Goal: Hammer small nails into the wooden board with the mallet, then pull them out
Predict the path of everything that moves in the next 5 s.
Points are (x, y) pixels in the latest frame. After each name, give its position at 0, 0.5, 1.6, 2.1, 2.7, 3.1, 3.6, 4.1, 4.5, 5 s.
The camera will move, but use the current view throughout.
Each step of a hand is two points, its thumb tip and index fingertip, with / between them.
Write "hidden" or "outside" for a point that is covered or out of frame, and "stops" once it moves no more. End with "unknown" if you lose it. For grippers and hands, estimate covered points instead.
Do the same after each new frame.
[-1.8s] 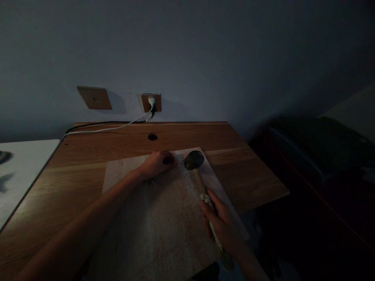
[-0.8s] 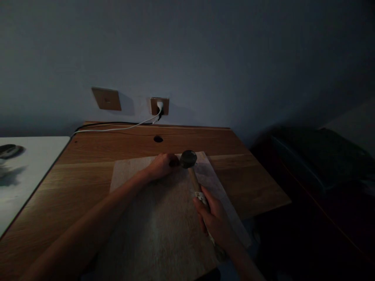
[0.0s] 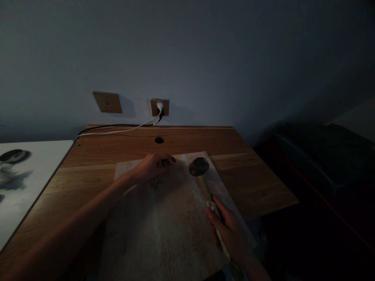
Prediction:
rubber mallet with wooden handle: (210, 201) (206, 202) (192, 195) (192, 195) (201, 198) (200, 199) (195, 201) (186, 197) (183, 197) (193, 199)
left hand: (167, 167)/(173, 164) (167, 168)/(172, 166) (169, 169)/(173, 168) (163, 171)/(166, 169) (156, 171)/(160, 172) (159, 170)/(162, 173) (159, 169)/(167, 166) (160, 170)/(164, 169) (160, 170)/(163, 169) (155, 187)/(156, 185)
right hand: (206, 206)/(201, 198) (201, 207)/(198, 199) (187, 199)/(185, 190) (186, 201)/(185, 191) (196, 203)/(194, 194) (196, 204)/(193, 196) (190, 206)/(187, 196) (180, 202)/(177, 193) (178, 203)/(176, 192) (187, 204)/(185, 196)

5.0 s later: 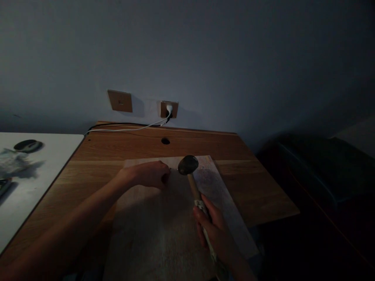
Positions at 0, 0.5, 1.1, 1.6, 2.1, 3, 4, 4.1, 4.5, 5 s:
rubber mallet with wooden handle: (198, 201) (197, 204) (198, 204) (190, 203) (181, 199) (190, 208) (191, 209) (191, 209) (183, 203) (174, 200)
small metal nail: hidden (154, 163) (162, 167) (162, 168) stops
left hand: (161, 187)/(162, 184) (150, 171)/(153, 168) (157, 173)/(162, 171) (160, 171)/(162, 171) unknown
right hand: (192, 205)/(190, 197) (193, 209)/(189, 200) (192, 209)/(189, 199) (184, 208)/(182, 199) (176, 206)/(174, 195) (185, 214)/(184, 202) (186, 214)/(186, 201) (186, 214)/(184, 202) (177, 209)/(174, 198) (168, 205)/(167, 194)

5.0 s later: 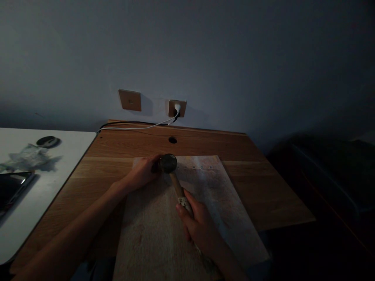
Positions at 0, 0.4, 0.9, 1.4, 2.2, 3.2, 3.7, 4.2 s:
rubber mallet with wooden handle: (182, 198) (184, 198) (196, 200) (193, 201) (176, 197) (206, 216) (273, 193) (273, 193)
left hand: (156, 171)/(167, 160) (158, 172)/(163, 164) (163, 175)/(164, 177) (153, 166)/(156, 165) (150, 171)/(157, 162) (153, 172)/(160, 163) (143, 178)/(149, 168) (151, 222)/(157, 205)
right hand: (176, 203)/(174, 192) (178, 204)/(176, 193) (191, 205)/(189, 194) (189, 206)/(185, 196) (171, 203)/(167, 195) (205, 221)/(193, 208) (205, 247)/(200, 230) (238, 246)/(234, 227)

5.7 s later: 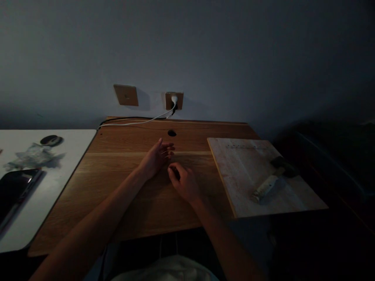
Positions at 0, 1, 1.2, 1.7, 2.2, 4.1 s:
right hand: (169, 170)/(166, 171) (168, 171)/(165, 171) (168, 172)/(165, 172) (168, 172)/(165, 173) (168, 173)/(165, 173) (151, 258)/(144, 257)

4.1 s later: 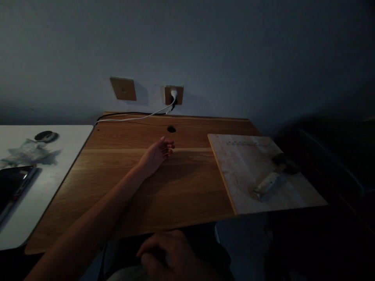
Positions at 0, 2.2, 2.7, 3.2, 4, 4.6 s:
right hand: (151, 256)/(143, 255) (239, 225)/(235, 206) (231, 227)/(226, 213) (234, 228)/(229, 217) stops

